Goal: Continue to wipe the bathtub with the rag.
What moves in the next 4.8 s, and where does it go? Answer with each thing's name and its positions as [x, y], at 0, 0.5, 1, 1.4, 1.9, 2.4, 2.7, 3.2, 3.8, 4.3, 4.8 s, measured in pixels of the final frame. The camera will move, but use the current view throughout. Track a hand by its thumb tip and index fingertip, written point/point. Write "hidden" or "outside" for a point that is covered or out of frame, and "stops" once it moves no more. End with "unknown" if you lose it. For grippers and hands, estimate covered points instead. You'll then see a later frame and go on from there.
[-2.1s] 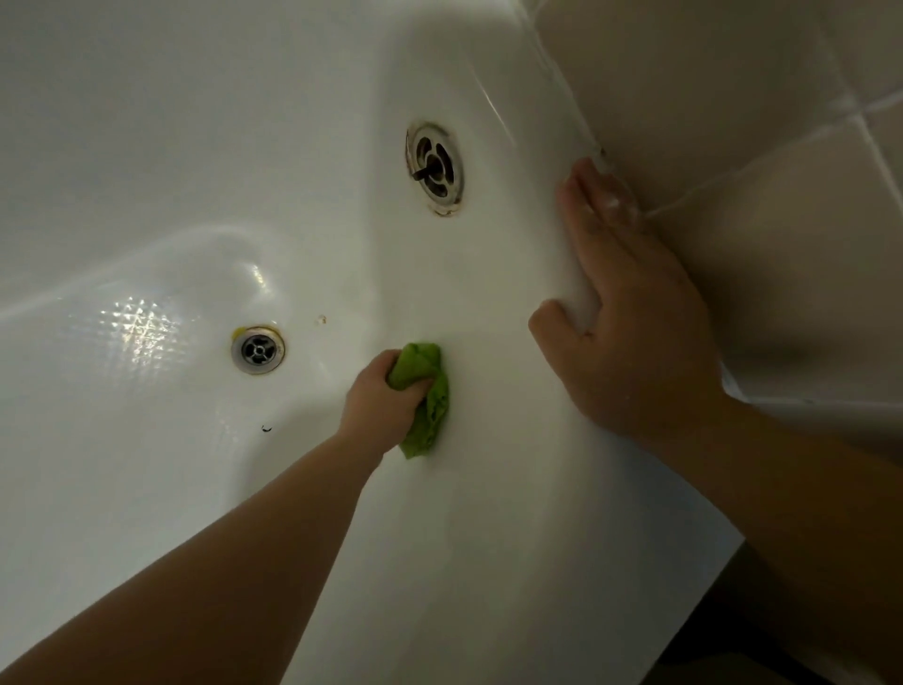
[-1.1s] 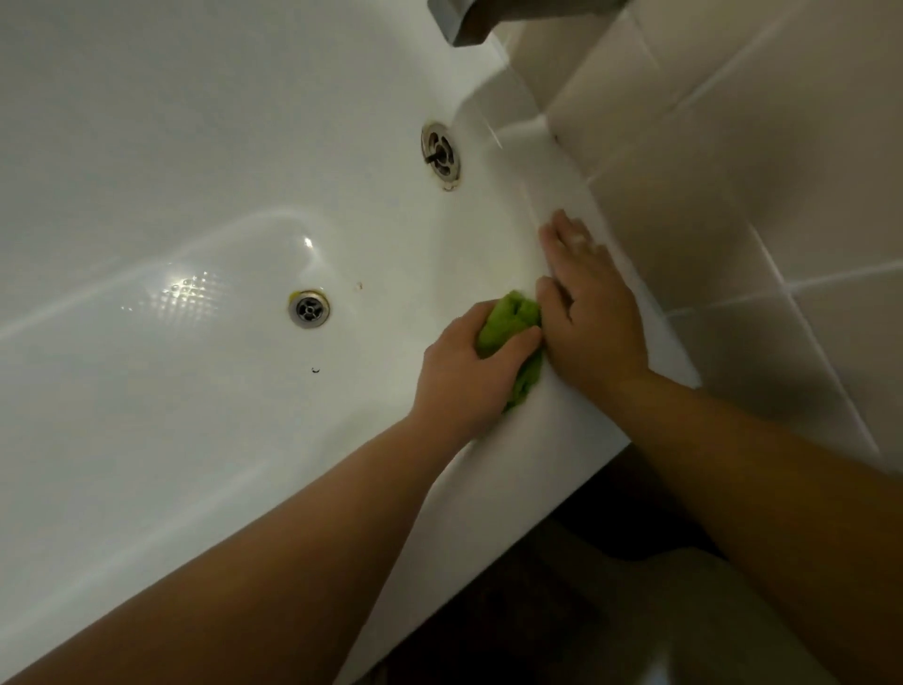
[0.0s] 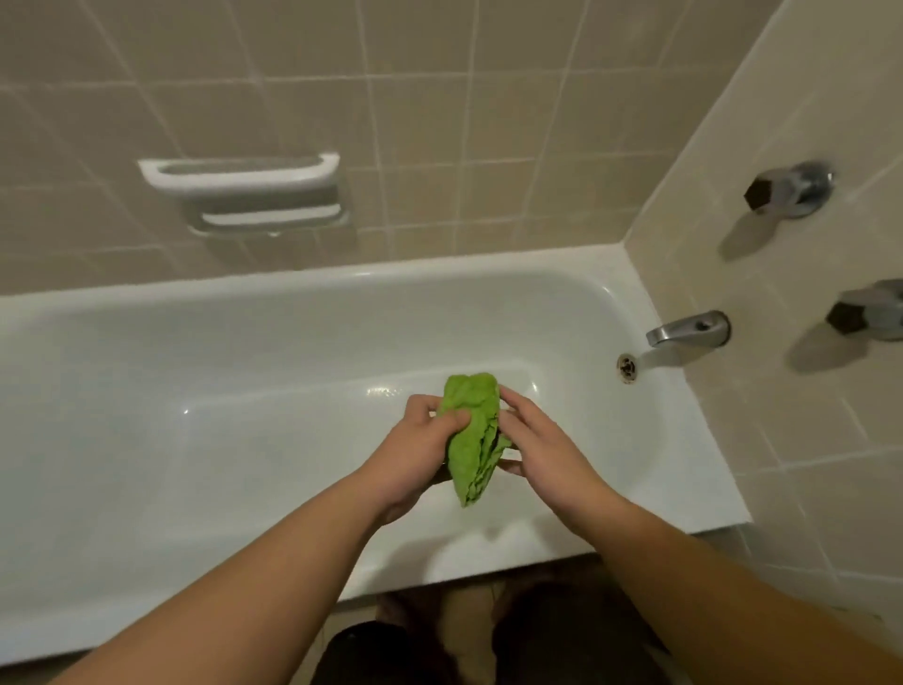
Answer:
green rag: [474, 432] [403, 358] [176, 444] [44, 521] [118, 488] [179, 496] [171, 512] [180, 457] [197, 451] [232, 405] [231, 451]
left hand: [464, 415]/[457, 412] [373, 363]/[388, 328] [101, 471]/[96, 434] outside outside [122, 543]/[129, 522] [150, 520]/[150, 474] [161, 510]/[156, 467] [167, 523]/[169, 475] [184, 530]/[184, 477] [201, 534]/[195, 482]
right hand: [497, 407]/[485, 384] [408, 310]/[398, 291] [133, 414]/[168, 362] [29, 476]/[46, 457] [94, 471]/[126, 451] [170, 498]/[185, 471] [176, 521]/[165, 500] [182, 467]/[180, 443] [196, 457]/[197, 446] [234, 410]/[227, 394] [230, 453]/[229, 444]

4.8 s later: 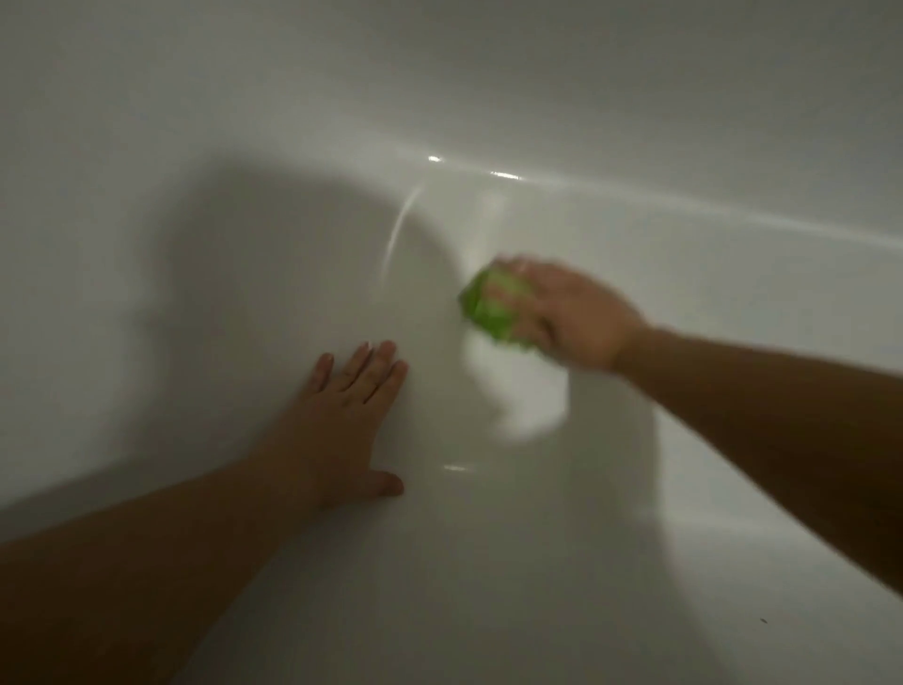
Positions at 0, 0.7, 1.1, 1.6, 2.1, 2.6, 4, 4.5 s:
green rag: [492, 302] [574, 273] [585, 443] [656, 216] [653, 362] [700, 498] [745, 384] [792, 296]
left hand: [410, 477]/[398, 350] [479, 481]/[458, 344] [516, 484]/[481, 356] [545, 485]/[508, 361] [584, 478]/[553, 356] [603, 476]/[583, 371] [667, 474]/[644, 371] [697, 491]/[676, 386]
right hand: [500, 310]/[480, 281] [580, 298]/[567, 252] [590, 463]/[580, 432] [658, 241]/[651, 189] [671, 363]/[644, 337] [715, 512]/[676, 479] [758, 404]/[729, 367] [798, 308]/[786, 262]

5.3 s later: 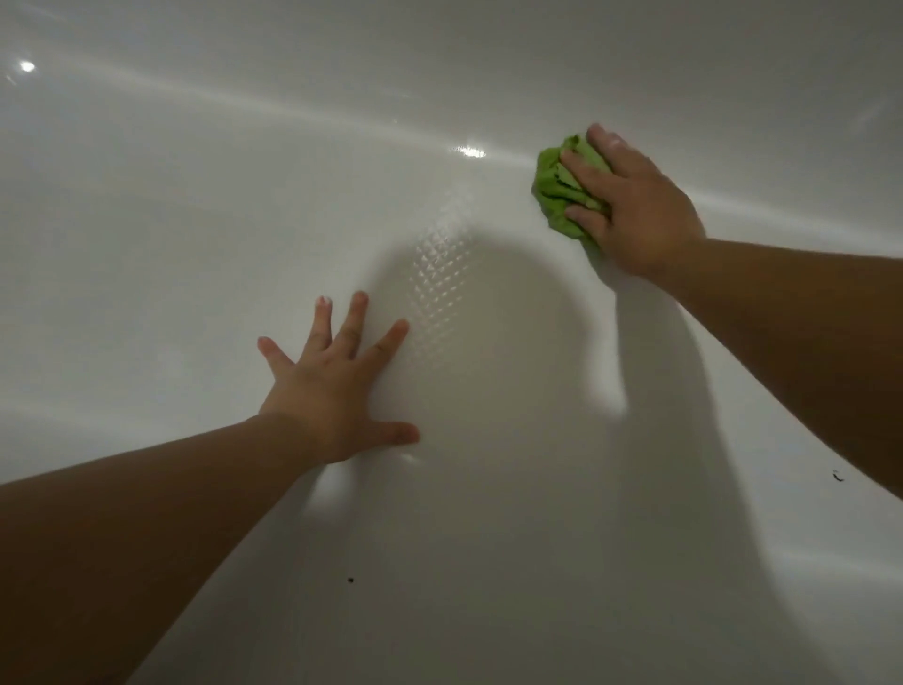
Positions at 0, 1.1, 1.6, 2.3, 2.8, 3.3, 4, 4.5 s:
green rag: [569, 188] [565, 403] [663, 211] [642, 370] [675, 450] [765, 251] [759, 426] [782, 428]
left hand: [419, 431]/[399, 317] [488, 457]/[461, 349] [521, 476]/[498, 357] [561, 483]/[544, 368] [613, 461]/[585, 347] [646, 458]/[612, 348] [697, 503]/[665, 396] [725, 497]/[692, 388]
right hand: [563, 210]/[559, 154] [562, 422]/[547, 381] [648, 242]/[662, 179] [644, 401]/[627, 341] [686, 467]/[655, 424] [752, 282]/[756, 216] [780, 446]/[741, 407] [804, 450]/[765, 406]

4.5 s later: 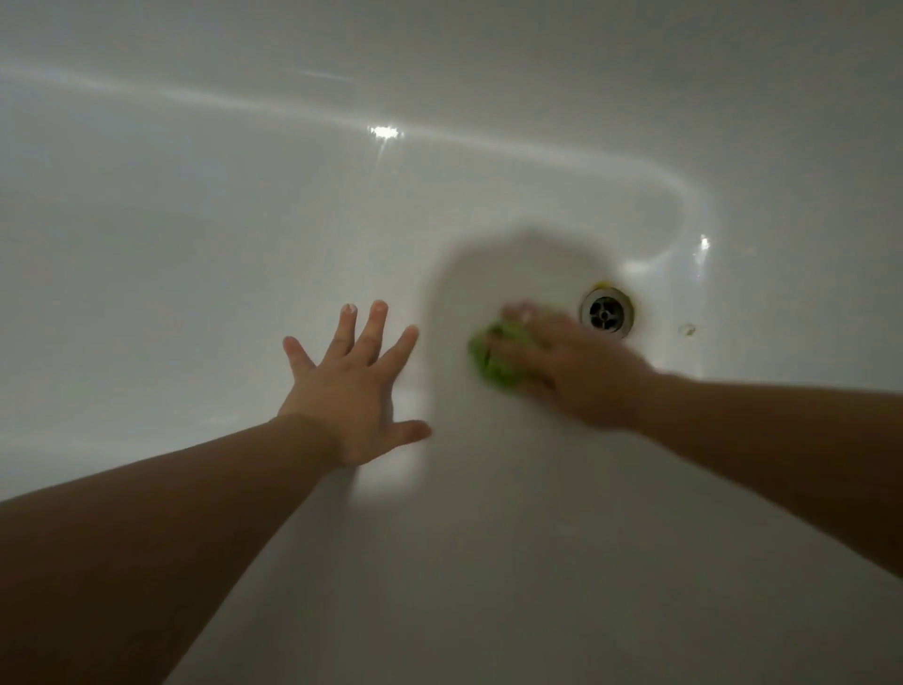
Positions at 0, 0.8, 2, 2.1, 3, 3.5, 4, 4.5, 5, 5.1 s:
green rag: [504, 353] [556, 191] [668, 237] [660, 307] [560, 473] [549, 259] [544, 323] [576, 351] [640, 309] [624, 337]
left hand: [434, 424]/[411, 322] [489, 423]/[460, 293] [503, 405]/[468, 284] [503, 404]/[470, 285] [456, 475]/[437, 356] [463, 467]/[443, 342] [474, 463]/[453, 343] [480, 459]/[455, 341] stops
right hand: [516, 371]/[495, 334] [551, 219]/[561, 159] [682, 264]/[681, 201] [673, 332]/[674, 274] [571, 507]/[561, 427] [573, 281]/[565, 218] [564, 345]/[556, 288] [593, 378]/[592, 323] [658, 344]/[660, 283] [636, 373]/[645, 316]

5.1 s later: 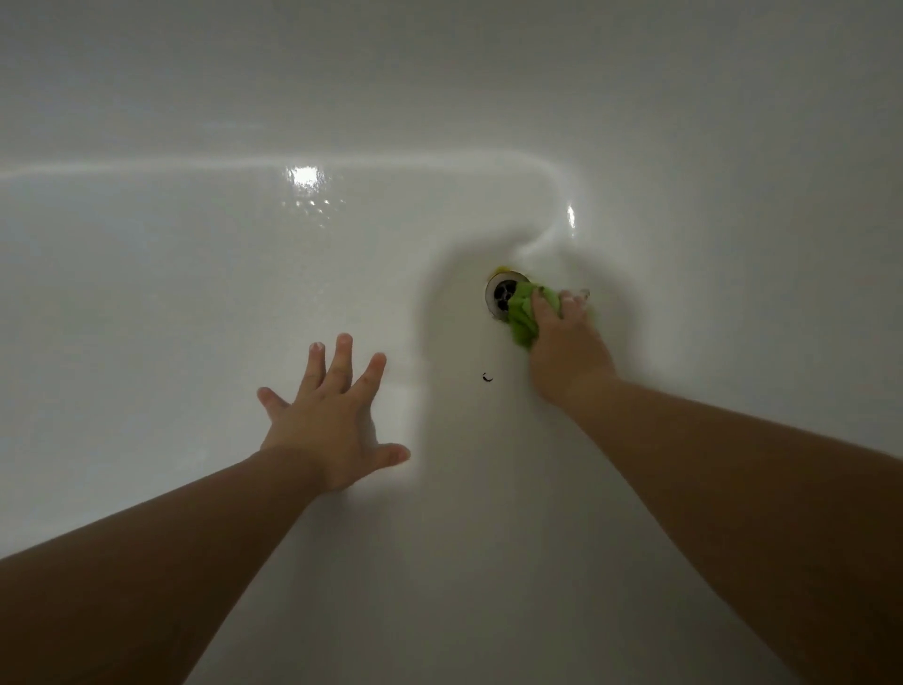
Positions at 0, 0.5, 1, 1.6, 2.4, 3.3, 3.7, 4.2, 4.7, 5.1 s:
green rag: [531, 312] [443, 407] hidden hidden hidden hidden hidden hidden hidden hidden
left hand: [414, 451]/[378, 351] [339, 495]/[312, 423] unknown
right hand: [547, 343]/[545, 289] [464, 421]/[451, 368] unknown

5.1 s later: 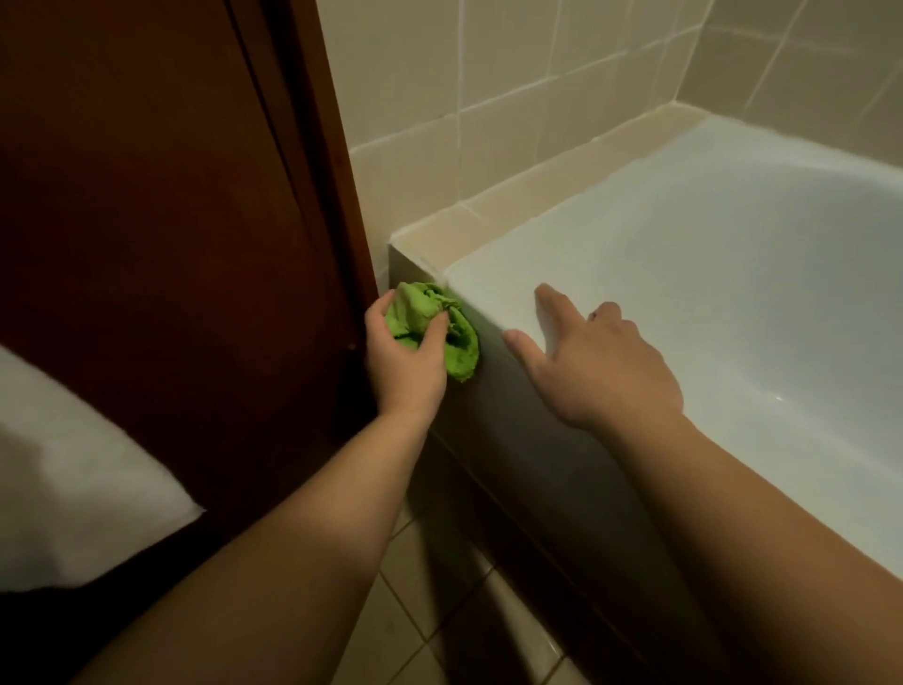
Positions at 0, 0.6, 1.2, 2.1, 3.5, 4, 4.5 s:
green rag: [433, 326] [431, 298] [447, 319] [423, 312] [433, 401] [436, 429] [473, 453]
left hand: [442, 314]/[398, 294] [436, 298]/[402, 272] [447, 314]/[427, 287] [425, 320]/[401, 287] [436, 405]/[420, 392] [446, 444]/[438, 427] [477, 457]/[472, 457]
right hand: [516, 325]/[546, 286] [513, 323]/[549, 277] [514, 324]/[551, 272] [513, 328]/[550, 276] [501, 344]/[543, 273] [500, 342]/[542, 263] [507, 345]/[546, 289]

